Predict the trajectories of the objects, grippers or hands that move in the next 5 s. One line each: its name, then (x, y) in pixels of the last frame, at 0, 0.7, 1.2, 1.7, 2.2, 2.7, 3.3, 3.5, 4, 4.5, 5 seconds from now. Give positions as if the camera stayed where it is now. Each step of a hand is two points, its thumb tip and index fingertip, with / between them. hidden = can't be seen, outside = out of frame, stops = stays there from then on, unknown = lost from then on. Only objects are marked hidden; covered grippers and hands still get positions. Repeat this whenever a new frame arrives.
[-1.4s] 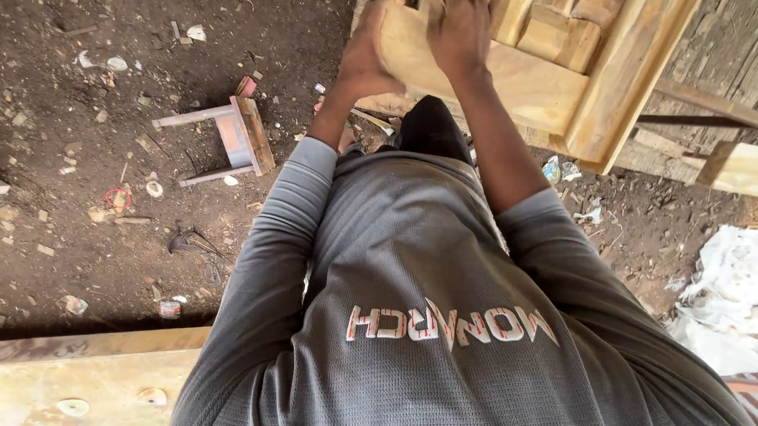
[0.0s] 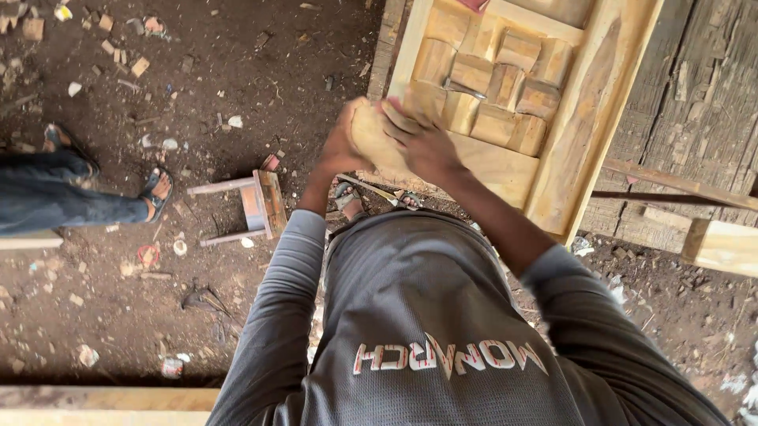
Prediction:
small reddish sandpaper piece: (393, 105) (444, 135) (472, 156) (496, 146) (473, 134) (452, 140) (419, 99) (410, 87) (428, 114) hidden hidden
left hand: (374, 168)/(366, 99) (363, 168)/(354, 100) (364, 170)/(356, 103) (371, 164)/(365, 100) (373, 163)/(369, 99) (376, 168)/(364, 107) (320, 326)/(308, 323) (324, 317)/(314, 316) (195, 208)/(198, 215) (234, 147)/(237, 159) (215, 107)/(218, 127)
right hand: (402, 149)/(388, 123) (438, 163)/(433, 138) (465, 177)/(463, 152) (484, 176)/(481, 148) (459, 162)/(463, 134) (444, 173)/(441, 144) (404, 117)/(398, 87) (402, 119)/(401, 91) (419, 129)/(432, 104) (395, 90)/(403, 65) (402, 59)/(409, 39)

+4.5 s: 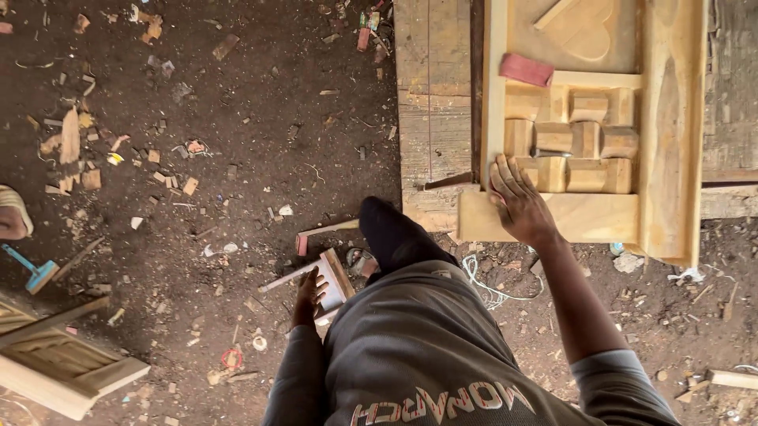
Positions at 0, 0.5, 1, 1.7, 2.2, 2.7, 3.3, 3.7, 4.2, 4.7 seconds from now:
small reddish sandpaper piece: hidden hidden hidden (462, 21) hidden hidden (458, 45) hidden hidden hidden
left hand: (318, 259)/(317, 263) (286, 221)/(290, 235) (266, 64)/(263, 72) (272, 153)/(285, 161) (282, 73)/(280, 90) (299, 85)/(298, 102) (296, 106)/(294, 124) (287, 110)/(289, 129) (291, 95)/(295, 112) (288, 102)/(291, 118)
right hand: (492, 192)/(493, 162) (480, 145)/(480, 120) (456, 75)/(461, 52) (461, 30)/(469, 4) (476, 70)/(499, 47) (472, 90)/(490, 64) (440, 70)/(455, 50) (435, 12)/outside (436, 9)/outside (436, 29)/(457, 6)

